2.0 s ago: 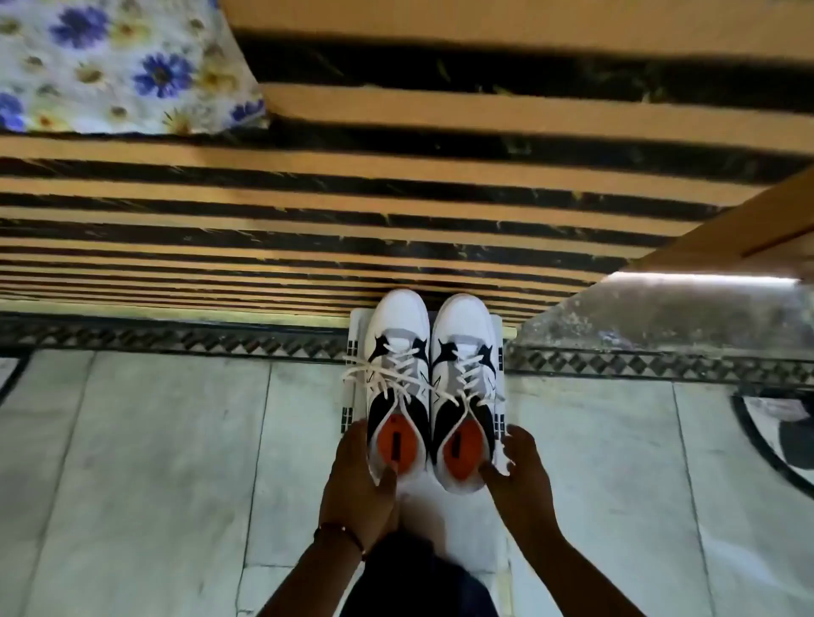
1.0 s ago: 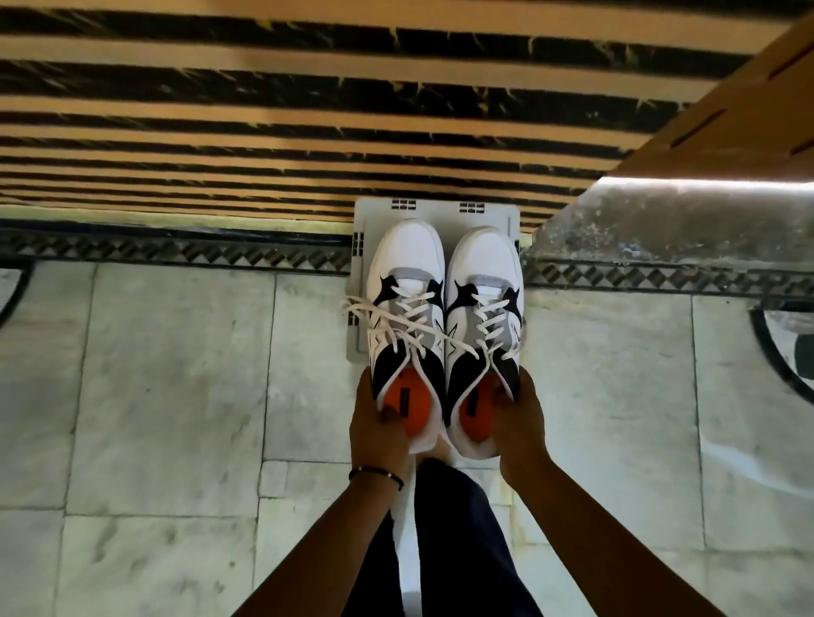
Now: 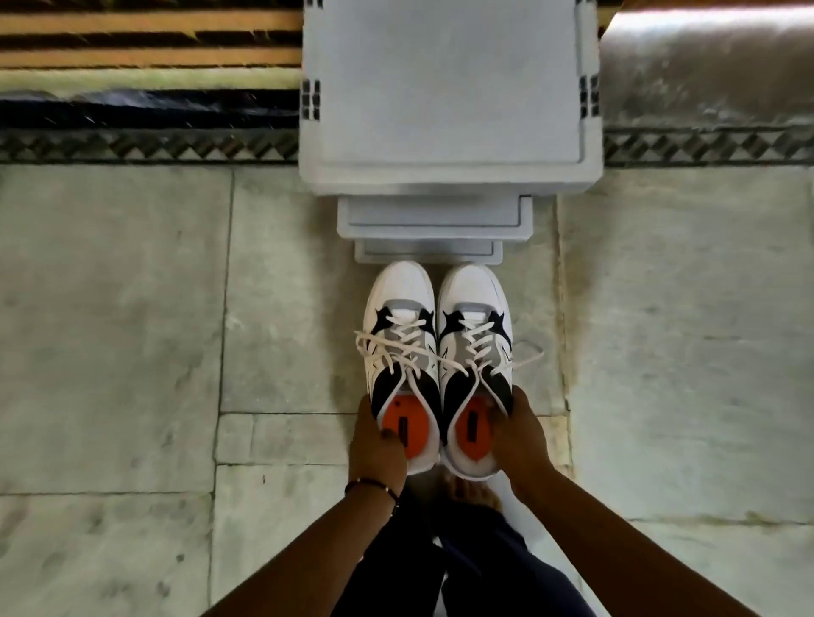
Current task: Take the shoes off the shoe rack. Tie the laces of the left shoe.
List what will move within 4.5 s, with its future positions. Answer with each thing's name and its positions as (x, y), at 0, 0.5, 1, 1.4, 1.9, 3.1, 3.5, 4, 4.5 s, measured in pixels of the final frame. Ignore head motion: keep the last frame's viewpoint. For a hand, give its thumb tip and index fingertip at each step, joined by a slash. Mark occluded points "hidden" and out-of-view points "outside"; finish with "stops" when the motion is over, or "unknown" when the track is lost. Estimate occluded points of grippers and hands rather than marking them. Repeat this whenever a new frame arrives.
white and black sneaker: (402, 366) (397, 324) (394, 352) (393, 362) (387, 394) (387, 421) (387, 413) stops
white and black sneaker: (474, 369) (452, 339) (452, 361) stops
left hand: (383, 435)/(374, 391) (383, 368)/(381, 330) (400, 389)/(386, 344) (393, 433)/(394, 377) (388, 448)/(392, 415) (374, 380)/(385, 348) (372, 374)/(380, 348) (376, 386)/(390, 381) (384, 382)/(376, 381)
right hand: (490, 398)/(491, 386) (463, 363)/(467, 345) (469, 385)/(491, 387) (441, 418)/(465, 393) (394, 374)/(407, 383) (380, 382)/(373, 387) (384, 375)/(375, 383) (379, 376)/(370, 376) (377, 378)/(371, 379)

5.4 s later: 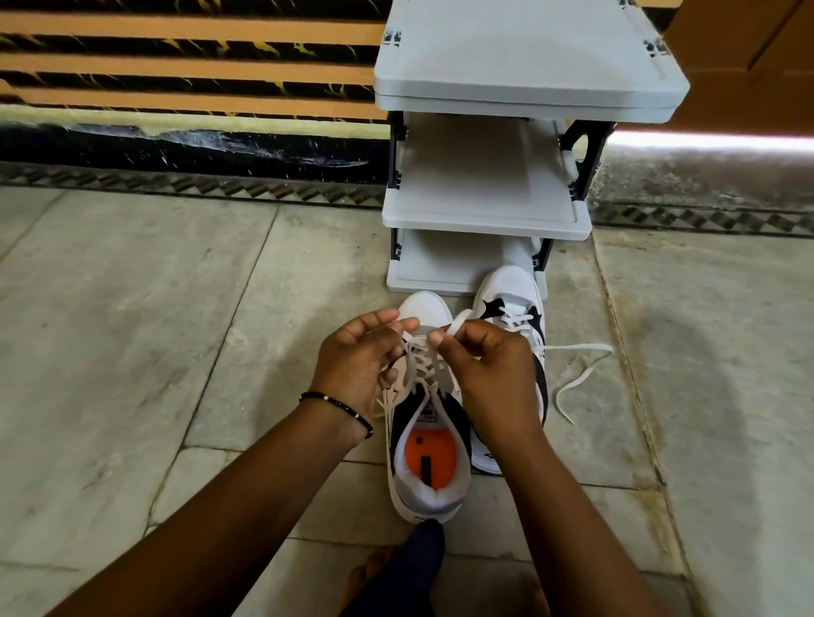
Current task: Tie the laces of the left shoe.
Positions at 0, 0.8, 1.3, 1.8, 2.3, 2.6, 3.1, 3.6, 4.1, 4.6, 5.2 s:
left hand: (405, 330)/(403, 314) (390, 388)/(394, 347) (409, 389)/(410, 387) (374, 405)/(386, 396) (362, 394)/(382, 390) (362, 392)/(385, 386) (400, 355)/(424, 356) (410, 373)/(434, 375) (416, 385)/(424, 361) (415, 377)/(416, 370) (416, 363)/(418, 364)
right hand: (431, 331)/(439, 360) (486, 340)/(489, 328) (438, 388)/(430, 385) (456, 389)/(455, 395) (463, 397)/(446, 397) (460, 399)/(450, 398) (435, 354)/(418, 358) (429, 375)/(418, 360) (428, 380)/(421, 371) (417, 388)/(404, 370) (449, 361)/(438, 364)

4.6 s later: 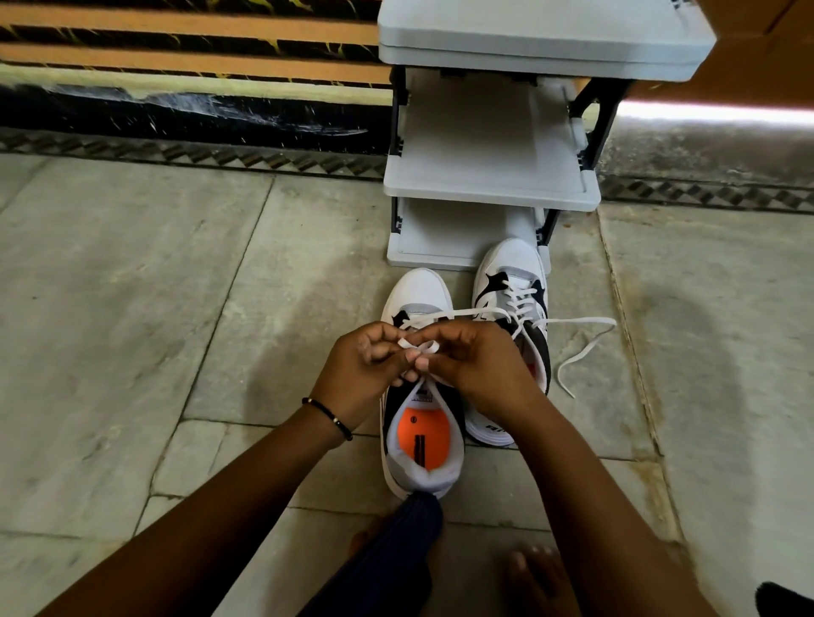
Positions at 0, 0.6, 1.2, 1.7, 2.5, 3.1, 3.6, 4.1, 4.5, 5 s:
left hand: (415, 349)/(416, 343) (416, 334)/(419, 335) (428, 348)/(420, 324) (421, 335)/(422, 325) (423, 364)/(421, 338) (409, 358)/(416, 340) (404, 340)/(415, 334) (374, 340)/(365, 311) (350, 358)/(359, 349) (381, 357)/(386, 322)
right hand: (418, 360)/(404, 342) (450, 333)/(439, 336) (432, 353)/(424, 358) (441, 348)/(424, 350) (429, 356)/(423, 351) (417, 356)/(422, 363) (423, 360)/(422, 354) (442, 362)/(449, 371) (468, 383)/(485, 395) (490, 306)/(499, 299)

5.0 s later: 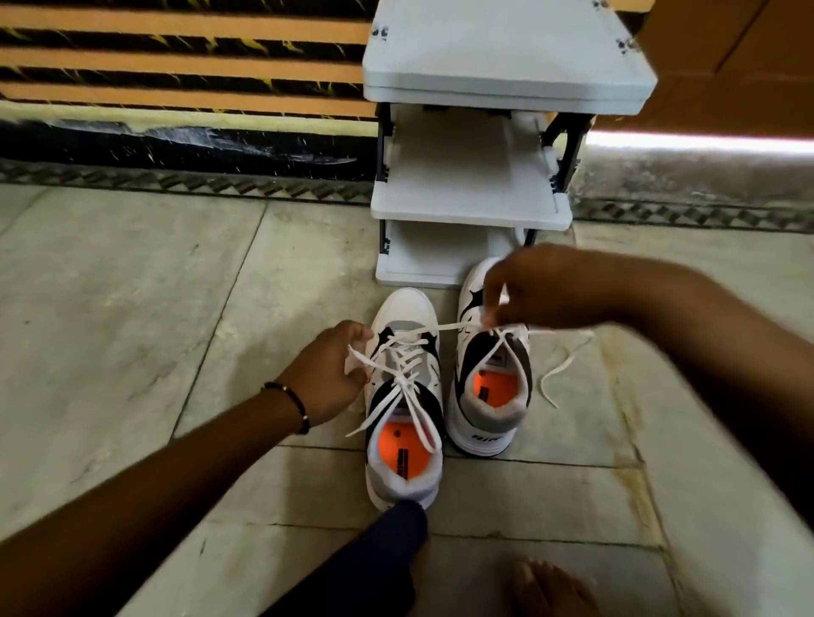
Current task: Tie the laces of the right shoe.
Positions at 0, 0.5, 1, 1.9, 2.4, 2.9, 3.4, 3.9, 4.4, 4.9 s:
white and black sneaker: (404, 397) (424, 393) stops
white and black sneaker: (490, 357) (501, 352) (493, 349) (508, 367) (517, 371) (512, 363) (513, 361) (508, 360) (496, 367) (497, 369)
left hand: (370, 368)/(375, 336) (492, 331)/(468, 334) (469, 353)/(482, 297) (469, 312)/(514, 233) (527, 293)/(531, 311) (528, 315)/(512, 323) (507, 307)/(527, 304) (485, 283)/(497, 274) (419, 317)/(413, 310) (486, 333)/(495, 333)
right hand: (470, 315)/(478, 310) (555, 362)/(562, 355) (498, 317)/(495, 310) (501, 328)/(518, 345) (542, 285)/(538, 311) (527, 292)/(525, 298) (527, 312)/(531, 316) (541, 287)/(544, 292) (589, 357)/(595, 353) (507, 351)/(522, 358)

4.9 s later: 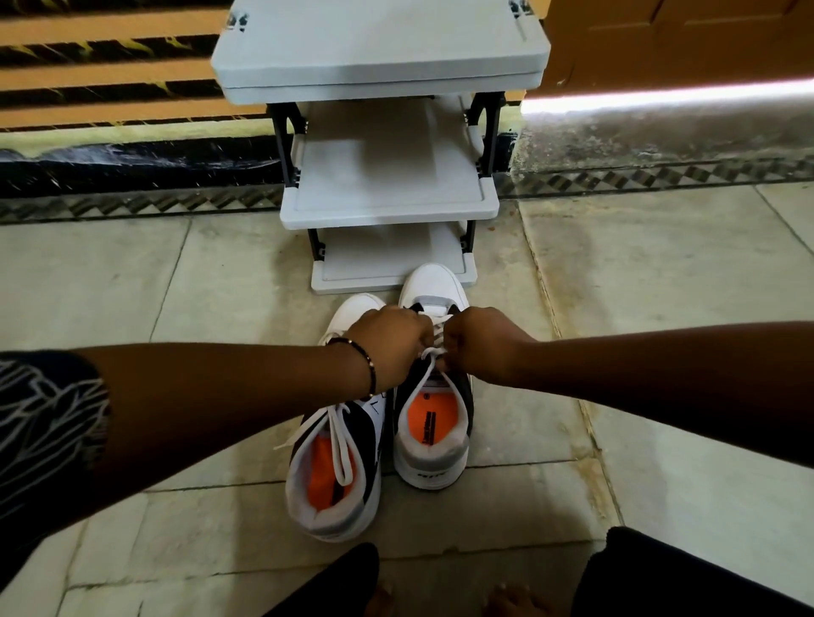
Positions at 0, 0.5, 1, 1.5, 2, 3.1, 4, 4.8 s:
left hand: (417, 342)/(428, 338) (390, 344)/(411, 344) (392, 332)/(411, 338) (413, 305)/(417, 332) (428, 318)/(439, 319) (447, 361)/(449, 349) (441, 334)/(439, 340) (437, 334)/(433, 331)
right hand: (440, 358)/(455, 364) (460, 361)/(471, 374) (463, 364)/(477, 364) (459, 310)/(457, 322) (442, 311)/(433, 316) (447, 343)/(433, 343) (447, 341)/(450, 339) (436, 345)/(425, 345)

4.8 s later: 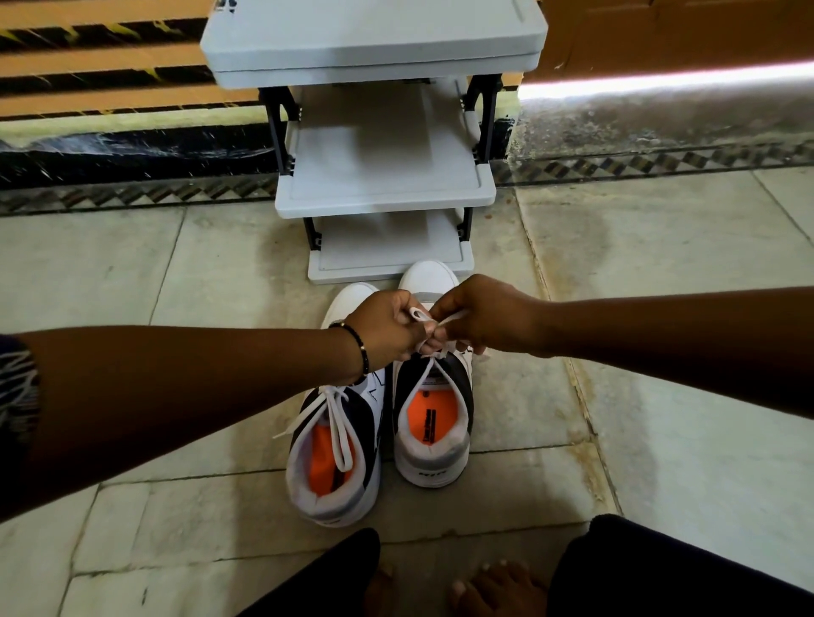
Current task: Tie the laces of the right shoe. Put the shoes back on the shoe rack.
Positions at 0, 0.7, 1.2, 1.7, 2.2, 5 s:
white and black sneaker: (338, 410) (338, 410) (338, 410) (338, 410) (338, 410) outside
white and black sneaker: (432, 374) (432, 375) (431, 377) (432, 377) (430, 378) outside
left hand: (435, 322)/(431, 320) (434, 344)/(439, 325) (425, 357)/(430, 322) (425, 335)/(441, 325) (379, 332)/(403, 338) outside
right hand: (434, 333)/(423, 333) (465, 329)/(443, 336) (431, 329)/(427, 327) (426, 332)/(435, 327) (462, 336)/(476, 335) outside

